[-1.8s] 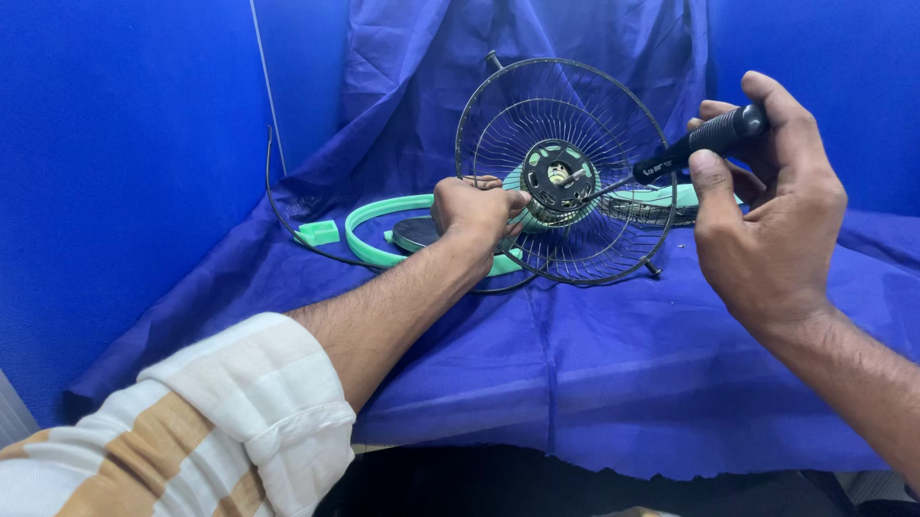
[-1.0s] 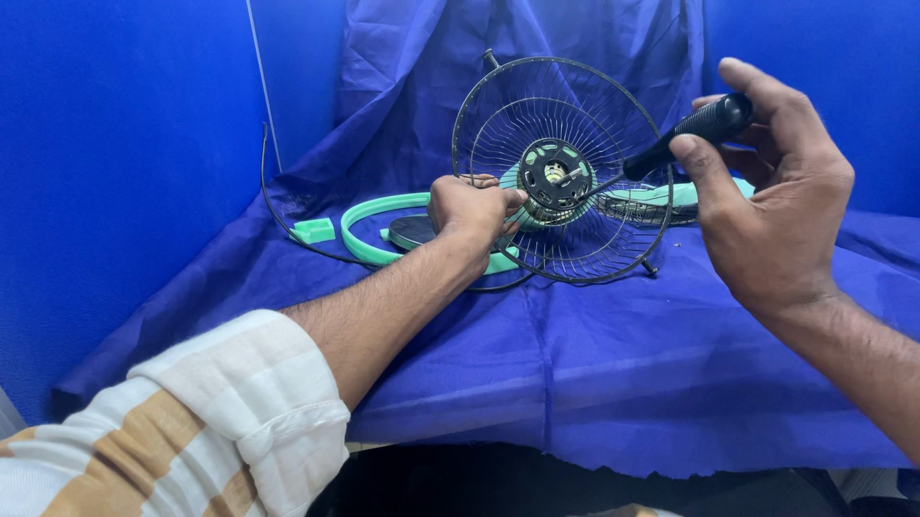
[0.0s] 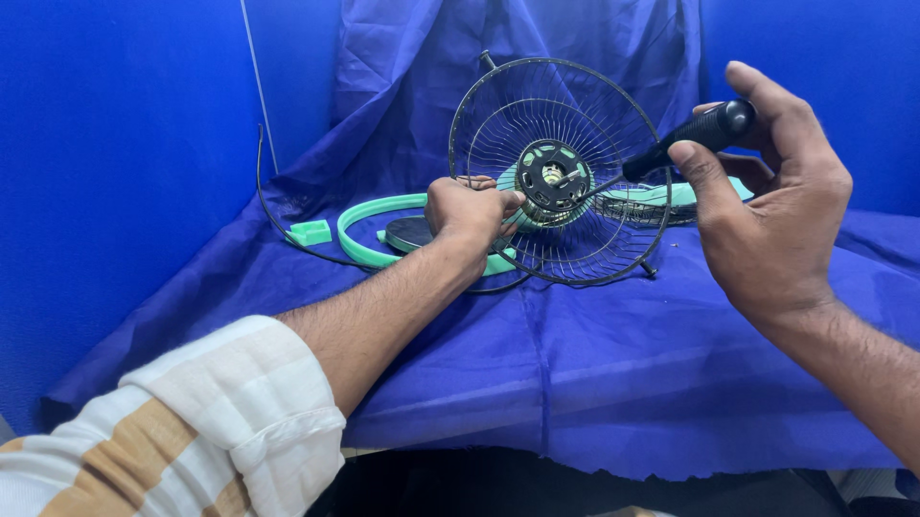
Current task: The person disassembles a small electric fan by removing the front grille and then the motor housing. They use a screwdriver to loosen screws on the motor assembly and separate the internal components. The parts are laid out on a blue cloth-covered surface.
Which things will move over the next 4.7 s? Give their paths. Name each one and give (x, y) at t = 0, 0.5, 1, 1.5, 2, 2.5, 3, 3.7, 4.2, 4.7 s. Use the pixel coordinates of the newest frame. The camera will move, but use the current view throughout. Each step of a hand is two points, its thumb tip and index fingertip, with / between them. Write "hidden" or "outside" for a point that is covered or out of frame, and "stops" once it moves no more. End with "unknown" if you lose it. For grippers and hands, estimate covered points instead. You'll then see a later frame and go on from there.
black-handled screwdriver: (668, 152) (675, 159) (689, 168) (718, 183) (812, 186) (806, 212) (814, 175) (799, 208) (750, 225) (730, 265)
black wire fan grille with hub plate: (555, 172) (554, 173) (555, 174) (561, 177) (558, 175) (557, 176) (555, 179) (559, 177) (570, 185) (580, 183)
small metal screw: hidden hidden hidden (576, 199) (667, 169) (675, 247) (677, 209) (733, 275) (733, 275) hidden
left hand: (518, 198)/(498, 187) (518, 198)/(498, 189) (519, 200)/(501, 191) (524, 200)/(512, 203) (518, 194)/(510, 194) (516, 196)/(508, 194) (515, 198)/(504, 196) (519, 198)/(506, 192) (525, 203)/(506, 206) (527, 203)/(506, 188)
right hand: (680, 148)/(732, 73) (683, 147)/(730, 85) (715, 164)/(760, 105) (776, 176)/(823, 128) (849, 256)/(881, 245) (852, 188)/outside (880, 167)/(889, 143) (838, 212)/(849, 215) (786, 217)/(789, 219) (746, 243)/(750, 232)

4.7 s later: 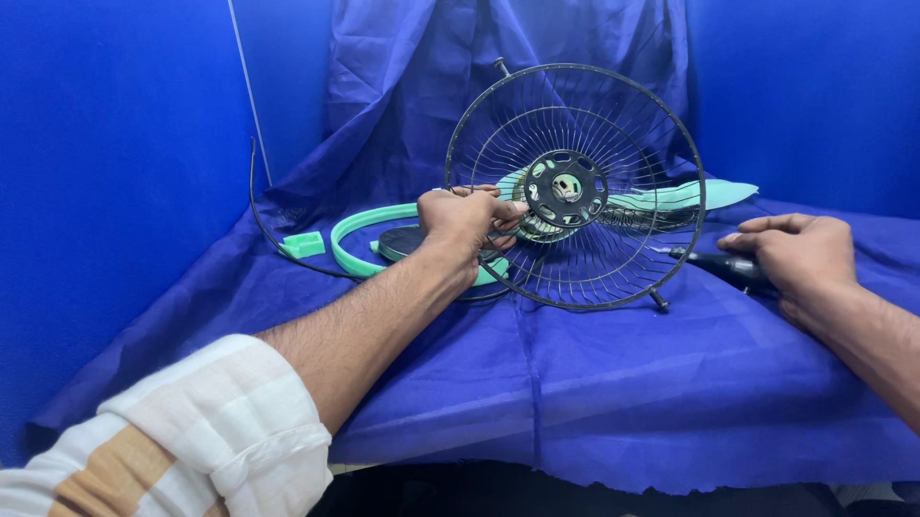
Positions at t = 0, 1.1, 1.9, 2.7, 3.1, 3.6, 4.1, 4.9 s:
black-handled screwdriver: (719, 264) (700, 256) (700, 256) (700, 256) (700, 256) (700, 256) (665, 248) (655, 238)
black wire fan grille with hub plate: (569, 187) (599, 192) (637, 140) (507, 106) (366, 104) (349, 141) (350, 179) (348, 183)
left hand: (518, 207)/(497, 193) (502, 130)/(529, 186) (531, 156)/(521, 187) (467, 132)/(469, 152) (383, 155)/(368, 168) (364, 196)/(341, 202) (369, 192)/(349, 201) (370, 195)/(364, 203)
right hand: (734, 243)/(738, 231) (701, 218)/(691, 222) (718, 204)/(709, 207) (749, 173)/(712, 201) (734, 188)/(713, 203) (713, 206)/(699, 211) (659, 252)/(644, 226) (654, 243)/(654, 223)

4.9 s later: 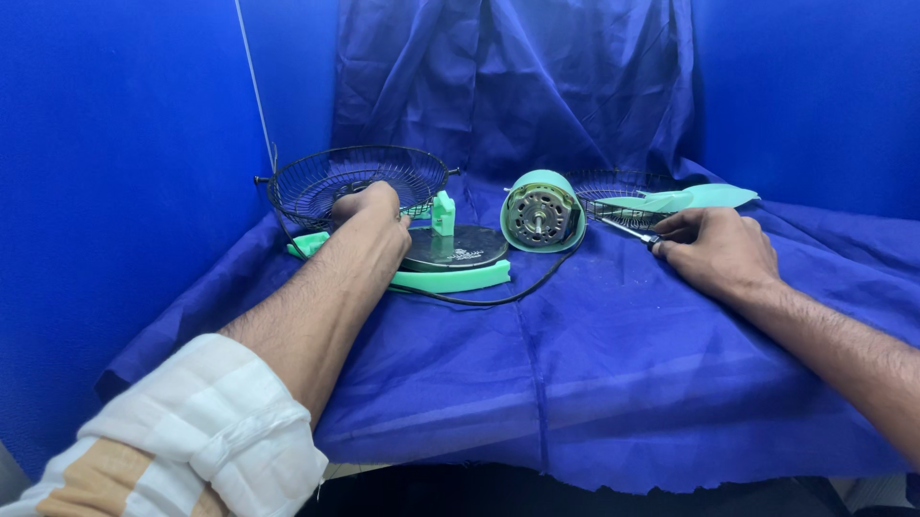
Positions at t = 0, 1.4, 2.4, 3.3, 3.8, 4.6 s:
black-handled screwdriver: (661, 246) (670, 241) (663, 233) (658, 238) (656, 238) (661, 218)
black wire fan grille with hub plate: (356, 184) (359, 203) stops
mint green motor housing: (542, 204) (555, 202) (523, 148) (584, 182) (571, 194) (507, 161)
metal fan motor: (540, 217) (557, 211) (506, 176) (572, 219) (559, 221) (498, 174)
black power cord: (448, 299) (448, 299) (497, 272) (505, 313) (507, 317) (487, 270)
left hand: (378, 196)/(371, 205) (571, 172)/(536, 198) (473, 132)/(526, 153) (585, 175)/(569, 199) (581, 185)/(558, 204) (452, 124)/(526, 165)
right hand: (660, 250)/(660, 231) (662, 244)/(664, 227) (661, 238)/(665, 220) (658, 239)/(659, 224) (656, 239)/(658, 222) (666, 218)/(669, 203)

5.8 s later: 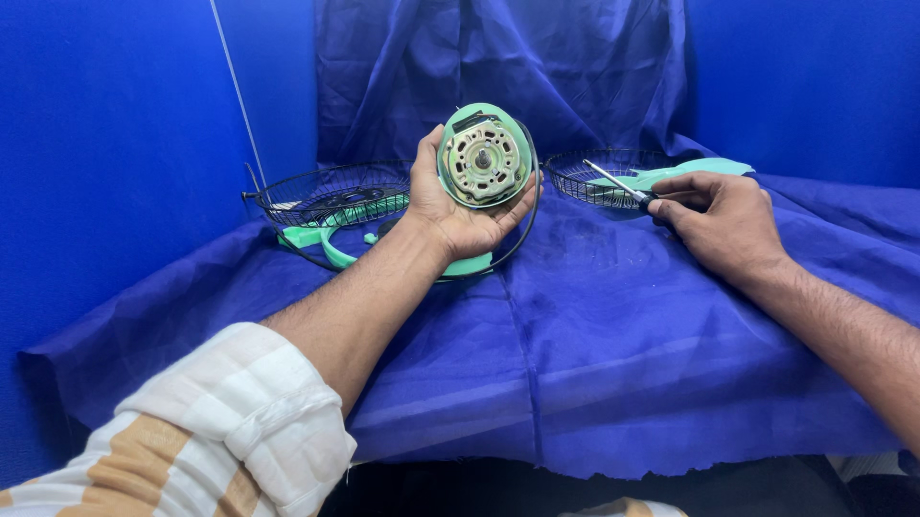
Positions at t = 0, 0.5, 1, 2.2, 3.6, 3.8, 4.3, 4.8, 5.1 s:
black-handled screwdriver: (653, 204) (653, 203) (652, 196) (627, 233) (630, 246) stops
mint green motor housing: (484, 151) (499, 153) (497, 150) (525, 131) (474, 146) (470, 148) (462, 151) (436, 146) (402, 133)
metal fan motor: (483, 158) (498, 163) (495, 160) (556, 249) (556, 246) (555, 242) (576, 232) (644, 175) (653, 172)
black power cord: (496, 264) (486, 291) (486, 293) (478, 339) (481, 269) (480, 269) (476, 274) (464, 274) (434, 244)
left hand: (444, 124)/(516, 139) (459, 121)/(512, 138) (458, 118)/(514, 146) (567, 165)/(543, 153) (442, 108)/(485, 145) (440, 111)/(477, 152) (433, 113)/(476, 150) (410, 111)/(446, 144) (356, 103)/(422, 134)
right hand: (656, 206)/(659, 190) (656, 206)/(659, 188) (653, 196)/(653, 179) (630, 237)/(624, 217) (554, 286)/(564, 199) (560, 286)/(564, 185) (570, 276)/(584, 181) (667, 163)/(638, 167) (677, 155)/(644, 162)

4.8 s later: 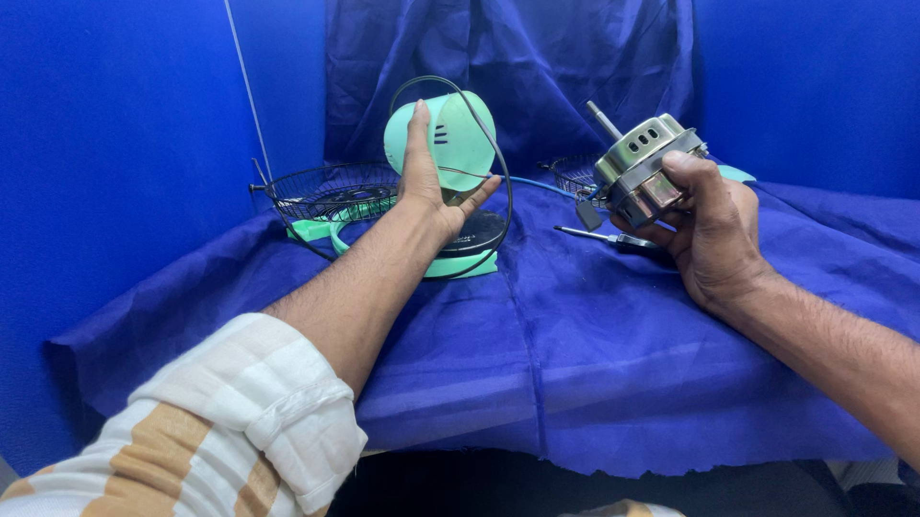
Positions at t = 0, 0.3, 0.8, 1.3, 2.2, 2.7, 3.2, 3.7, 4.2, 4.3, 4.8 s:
mint green motor housing: (441, 141) (407, 128) (437, 123) (448, 136) (451, 130) (450, 146) (522, 171) stops
metal fan motor: (650, 172) (659, 170) (596, 222) (583, 236) (599, 233) (633, 204) (635, 196) (635, 197) (624, 209) (623, 209) (617, 204)
black power cord: (467, 270) (438, 239) (431, 259) (436, 239) (459, 282) (469, 287) (477, 299) (366, 253) (383, 256) (382, 254) (403, 249)
left hand: (415, 105)/(451, 139) (361, 96)/(427, 128) (385, 87)/(464, 118) (397, 114)/(466, 143) (446, 95)/(457, 140) (447, 117)/(441, 154) (560, 195)/(571, 156) (506, 234)/(541, 221) (510, 240)/(525, 237) (518, 214)/(535, 197) (620, 255)/(590, 220)
right hand: (674, 161)/(644, 165) (684, 153)/(650, 160) (595, 251)/(607, 178) (585, 276)/(577, 184) (573, 262)/(594, 178) (635, 198)/(633, 156) (657, 165)/(636, 177) (660, 162)/(640, 176) (641, 173)/(631, 183) (641, 174)/(630, 184) (629, 182)/(628, 176)

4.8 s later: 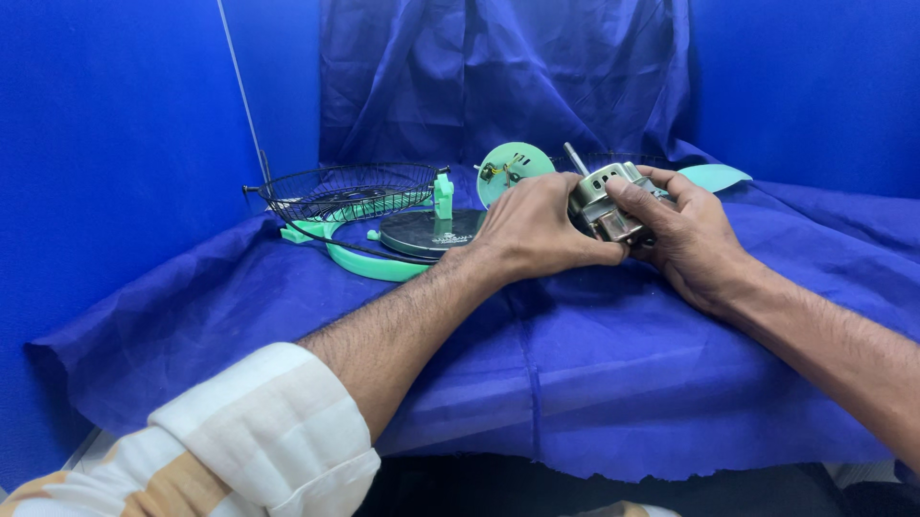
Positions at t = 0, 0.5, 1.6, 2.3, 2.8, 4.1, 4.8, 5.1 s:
black-handled screwdriver: hidden hidden hidden (621, 244) (645, 219) (652, 209) stops
metal fan motor: (611, 205) (597, 206) (578, 205) (550, 218) (550, 217) (531, 223) stops
left hand: (615, 256)/(584, 221) (563, 227)/(598, 146) (551, 268)/(565, 155) (542, 266)/(532, 181) (538, 269)/(553, 177) (543, 221)/(515, 180) stops
right hand: (624, 183)/(622, 176) (613, 208)/(600, 184) (600, 235)/(618, 159) (636, 236)/(635, 203) (651, 226)/(656, 211) (677, 206)/(671, 202) stops

